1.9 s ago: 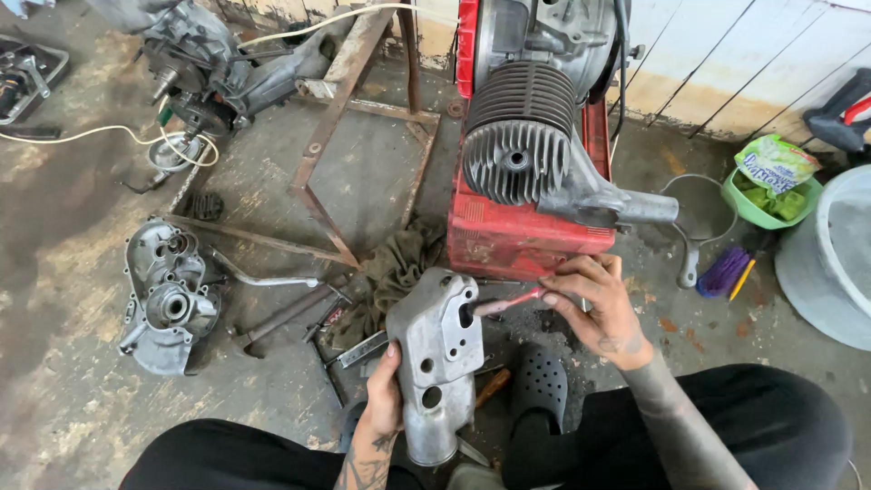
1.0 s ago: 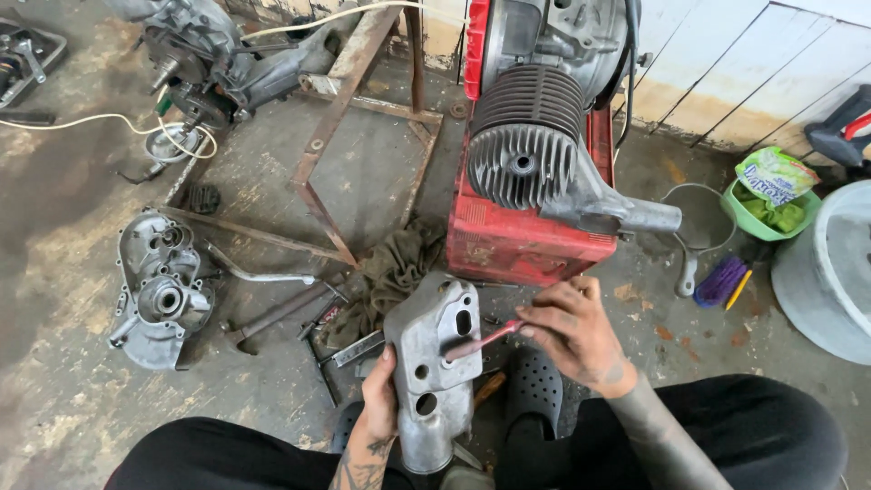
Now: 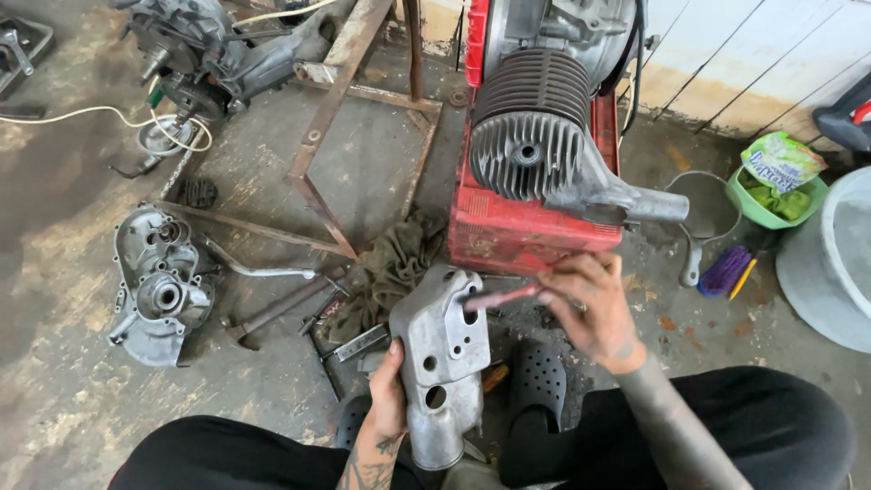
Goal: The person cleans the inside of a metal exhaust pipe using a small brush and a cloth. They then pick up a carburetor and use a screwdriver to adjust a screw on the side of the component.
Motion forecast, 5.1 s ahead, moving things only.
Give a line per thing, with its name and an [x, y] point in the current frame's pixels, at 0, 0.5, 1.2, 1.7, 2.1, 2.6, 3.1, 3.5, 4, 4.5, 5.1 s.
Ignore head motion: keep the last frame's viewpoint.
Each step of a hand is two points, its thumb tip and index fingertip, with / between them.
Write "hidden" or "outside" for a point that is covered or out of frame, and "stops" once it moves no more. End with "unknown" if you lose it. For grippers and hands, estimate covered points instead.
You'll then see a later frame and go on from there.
silver cast metal carburetor housing: [441, 365] [443, 365] [438, 362] [426, 360] [425, 360] [419, 356] [428, 356] [427, 359] [439, 363] stops
small red-handled brush: [514, 294] [524, 277] [490, 324] [484, 330] [501, 308] [498, 311] [494, 320] [489, 331] [503, 310] stops
left hand: [393, 345]/[428, 332] [403, 343]/[452, 321] [395, 344]/[429, 332] [375, 341]/[410, 324] [375, 342]/[412, 325] [369, 339]/[406, 315] [381, 337]/[416, 318] [379, 339]/[418, 320] [393, 345]/[427, 330] [403, 349]/[420, 346] [403, 344]/[426, 343]
right hand: [536, 302]/[535, 278] [552, 286]/[551, 266] [515, 325]/[512, 301] [514, 331]/[508, 307] [524, 316]/[519, 294] [524, 313]/[519, 292] [526, 320]/[520, 296] [517, 330]/[512, 309] [533, 316]/[525, 294] [532, 316]/[526, 293] [541, 309]/[539, 290]

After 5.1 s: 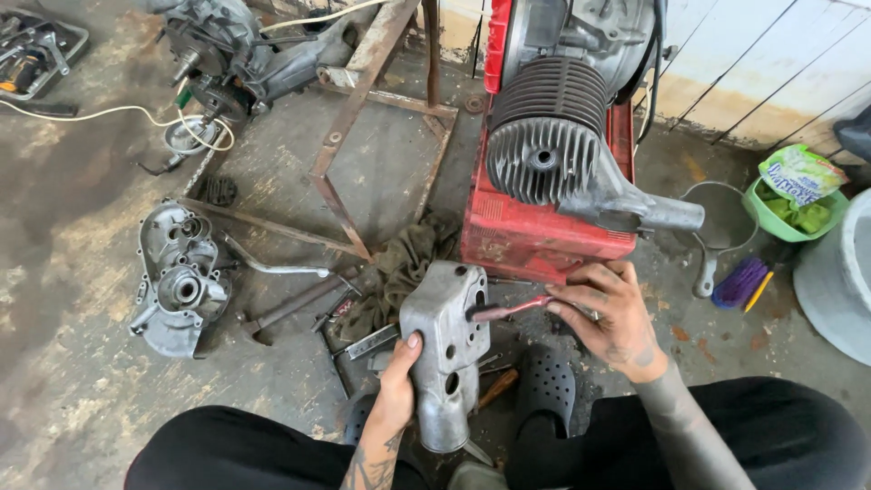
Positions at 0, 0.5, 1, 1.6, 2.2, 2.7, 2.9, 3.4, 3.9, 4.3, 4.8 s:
silver cast metal carburetor housing: [445, 355] [447, 356] [448, 357] [446, 351] [446, 369] [444, 367] [436, 363] [422, 362] [419, 356] [424, 356] [423, 349]
small red-handled brush: [517, 308] [518, 302] [516, 303] [519, 286] [524, 292] [521, 304] [499, 324] [579, 252] [549, 277] stops
left hand: [411, 341]/[433, 341] [415, 345]/[436, 339] [416, 349]/[433, 336] [418, 355]/[431, 337] [396, 332]/[469, 319] [394, 329]/[469, 315] [384, 328]/[474, 328] [370, 325]/[444, 298] [368, 330]/[437, 299] [370, 329]/[440, 299] [376, 340]/[408, 318]
right hand: [549, 310]/[548, 291] [546, 309]/[544, 288] [544, 310]/[539, 290] [540, 298]/[540, 284] [548, 303]/[545, 286] [543, 309]/[539, 288] [530, 326]/[525, 305] [602, 268]/[587, 285] [582, 294]/[576, 306] [581, 296]/[570, 304] [577, 297]/[574, 284]

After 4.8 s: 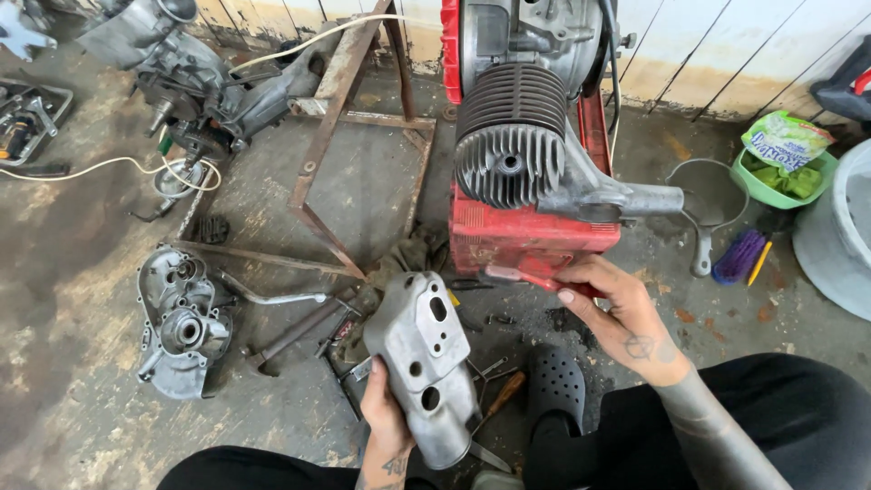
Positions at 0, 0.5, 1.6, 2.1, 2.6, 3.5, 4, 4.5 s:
silver cast metal carburetor housing: [423, 367] [445, 340] [448, 346] [447, 349] [451, 346] [447, 345] [458, 353] [462, 351]
small red-handled brush: [533, 279] [509, 305] [510, 321] [505, 328] [507, 323] [523, 319] [500, 339] [511, 333]
left hand: [375, 365]/[405, 338] [469, 380]/[412, 316] [471, 380]/[416, 321] [469, 380]/[418, 321] [471, 383]/[422, 318] [466, 384]/[417, 320] [479, 388]/[434, 326] [482, 384]/[435, 325]
right hand: [562, 298]/[557, 285] [530, 317]/[523, 302] [528, 321]/[523, 312] [524, 328]/[519, 314] [525, 324]/[525, 320] [544, 321]/[538, 307] [521, 337]/[515, 324] [531, 332]/[528, 315]

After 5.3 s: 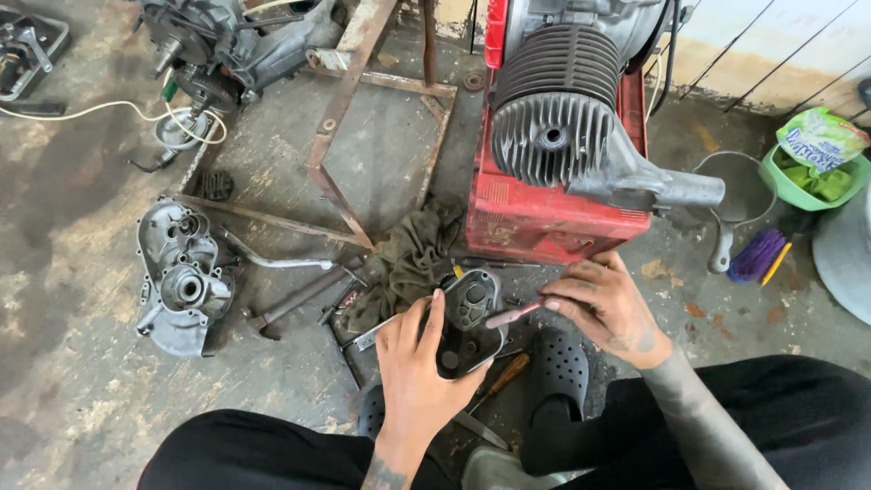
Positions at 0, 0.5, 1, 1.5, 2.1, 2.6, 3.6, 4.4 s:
silver cast metal carburetor housing: [468, 324] [467, 324] [435, 308] [413, 326] [425, 346] [419, 345] stops
small red-handled brush: [525, 310] [530, 310] [546, 269] [545, 296] [565, 260] [569, 294] stops
left hand: [484, 357]/[442, 294] [483, 360]/[438, 294] [456, 350]/[392, 285] [401, 340]/[399, 298] [399, 358]/[410, 321] [393, 359]/[401, 322] [388, 359]/[397, 325] [387, 360]/[395, 325]
right hand: [547, 309]/[544, 292] [551, 309]/[548, 292] [573, 273]/[574, 272] [565, 292]/[568, 319] [573, 289]/[543, 268] [577, 295]/[557, 312] [576, 300]/[580, 327] [574, 297]/[588, 323]

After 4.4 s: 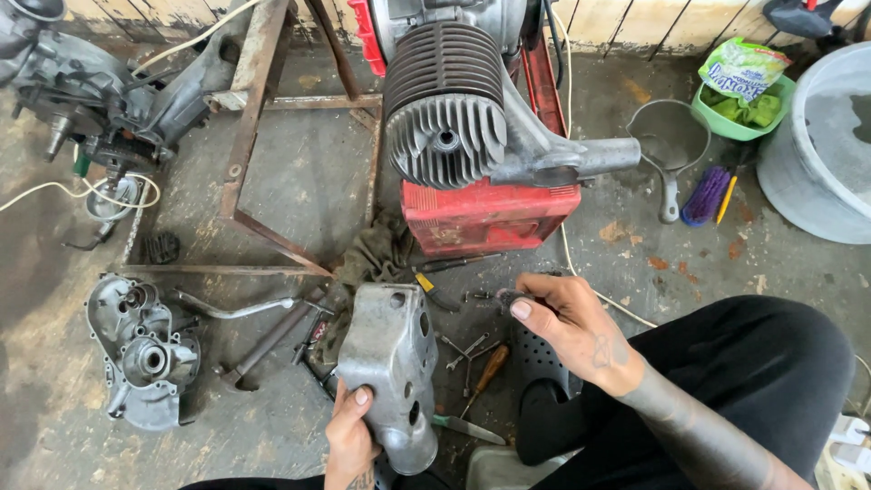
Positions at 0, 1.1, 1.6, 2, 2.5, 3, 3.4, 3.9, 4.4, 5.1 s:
right hand: [515, 305]/[538, 325] [516, 310]/[536, 327] [514, 301]/[529, 325] [507, 308]/[524, 328] [501, 312]/[508, 323] [499, 313]/[510, 322] [502, 312]/[514, 326] [500, 321]/[519, 326] [510, 316]/[512, 324] [508, 317]/[512, 322]

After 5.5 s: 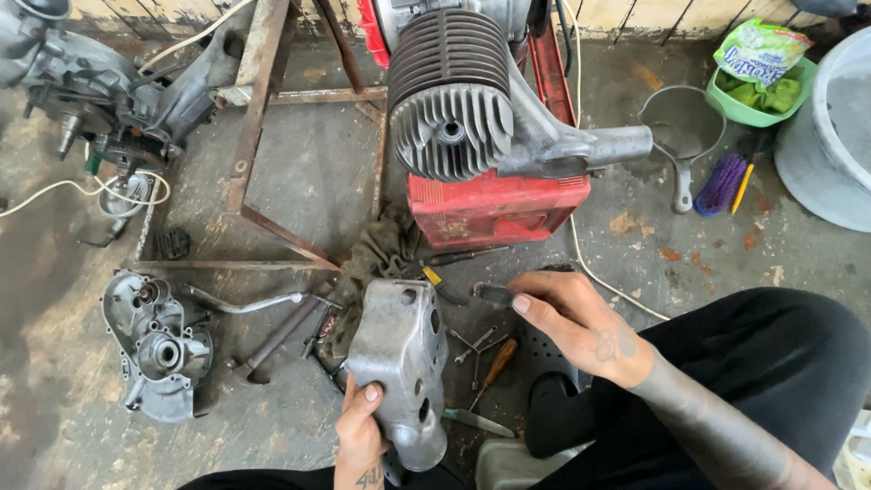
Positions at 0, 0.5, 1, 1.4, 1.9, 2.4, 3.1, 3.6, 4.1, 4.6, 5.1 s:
right hand: [520, 302]/[514, 305] [515, 303]/[513, 312] [516, 301]/[531, 320] [517, 304]/[536, 322] [517, 306]/[535, 321] [519, 311]/[545, 323] [515, 311]/[532, 323] [510, 305]/[526, 317] [508, 314]/[539, 318] [517, 301]/[528, 306] [511, 305]/[527, 304]

